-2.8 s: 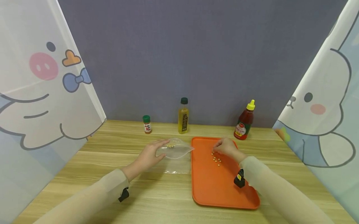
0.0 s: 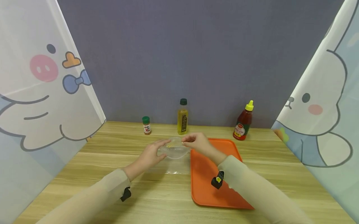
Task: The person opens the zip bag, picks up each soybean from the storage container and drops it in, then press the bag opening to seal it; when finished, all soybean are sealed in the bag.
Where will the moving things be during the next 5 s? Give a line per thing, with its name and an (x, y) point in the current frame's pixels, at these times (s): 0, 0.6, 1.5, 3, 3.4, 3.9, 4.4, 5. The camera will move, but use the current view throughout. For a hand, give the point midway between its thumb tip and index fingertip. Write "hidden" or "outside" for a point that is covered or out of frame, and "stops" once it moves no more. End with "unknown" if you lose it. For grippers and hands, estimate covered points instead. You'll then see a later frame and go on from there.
soybean: (212, 151) (212, 151) (212, 151) (212, 151) (213, 151) (212, 142) (200, 141) (182, 142)
right hand: (181, 145) (180, 146) (204, 143) (213, 155) (213, 153) (212, 144) (199, 143) (181, 144)

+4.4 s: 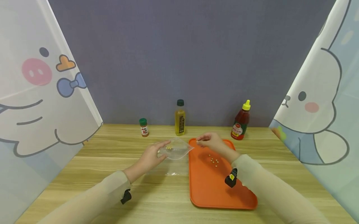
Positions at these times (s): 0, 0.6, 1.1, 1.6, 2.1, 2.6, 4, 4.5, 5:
soybean: (197, 142) (180, 143) (178, 145) hidden hidden hidden hidden hidden hidden
soybean: (210, 155) (210, 155) (210, 155) (210, 155) (210, 155) (210, 155) (210, 153) (209, 151) (197, 141)
right hand: (197, 144) (178, 146) (176, 147) (183, 145) (195, 147) (207, 151) (211, 155) (209, 151) (197, 143)

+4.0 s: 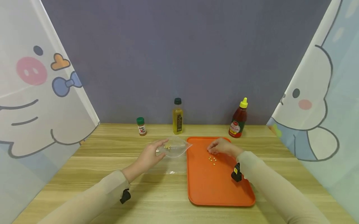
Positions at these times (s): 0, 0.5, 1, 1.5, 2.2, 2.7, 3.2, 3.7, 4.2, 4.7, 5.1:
soybean: (208, 151) (207, 149) (195, 140) (180, 143) (177, 146) hidden hidden hidden hidden hidden hidden
right hand: (209, 153) (207, 149) (194, 142) (180, 145) (177, 150) (189, 145) (205, 147) (212, 157) (210, 160) (211, 160) (211, 155)

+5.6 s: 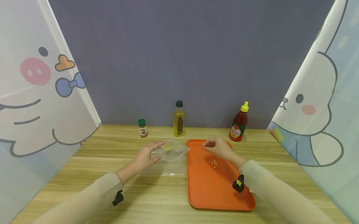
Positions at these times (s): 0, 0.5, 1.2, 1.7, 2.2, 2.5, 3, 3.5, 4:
soybean: (204, 147) (192, 142) (179, 146) (177, 147) hidden hidden hidden hidden hidden
right hand: (204, 150) (192, 145) (178, 147) (175, 150) (182, 148) (188, 148) (203, 150) (213, 158) (217, 165)

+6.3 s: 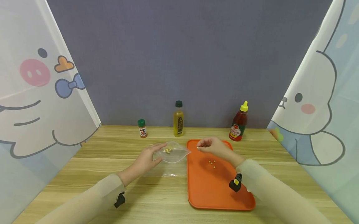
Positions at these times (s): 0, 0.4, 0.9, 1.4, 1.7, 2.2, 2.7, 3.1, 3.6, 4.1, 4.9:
soybean: (198, 147) (183, 147) (177, 149) hidden hidden hidden hidden hidden hidden hidden hidden
soybean: (214, 161) (214, 161) (214, 161) (214, 161) (214, 161) (214, 161) (214, 161) (214, 161) (214, 161) (214, 160) (206, 147)
right hand: (197, 151) (182, 151) (176, 153) (177, 152) (184, 150) (201, 151) (214, 159) (215, 164) (214, 165) (215, 162) (206, 148)

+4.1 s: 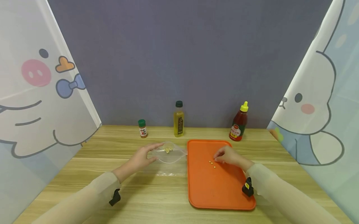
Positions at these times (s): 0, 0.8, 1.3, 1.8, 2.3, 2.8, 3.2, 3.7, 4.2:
soybean: (214, 160) (206, 146) (193, 143) (178, 144) (174, 148) hidden hidden hidden hidden
right hand: (216, 162) (206, 148) (191, 145) (177, 147) (173, 152) (173, 153) (181, 149) (200, 150) (210, 159)

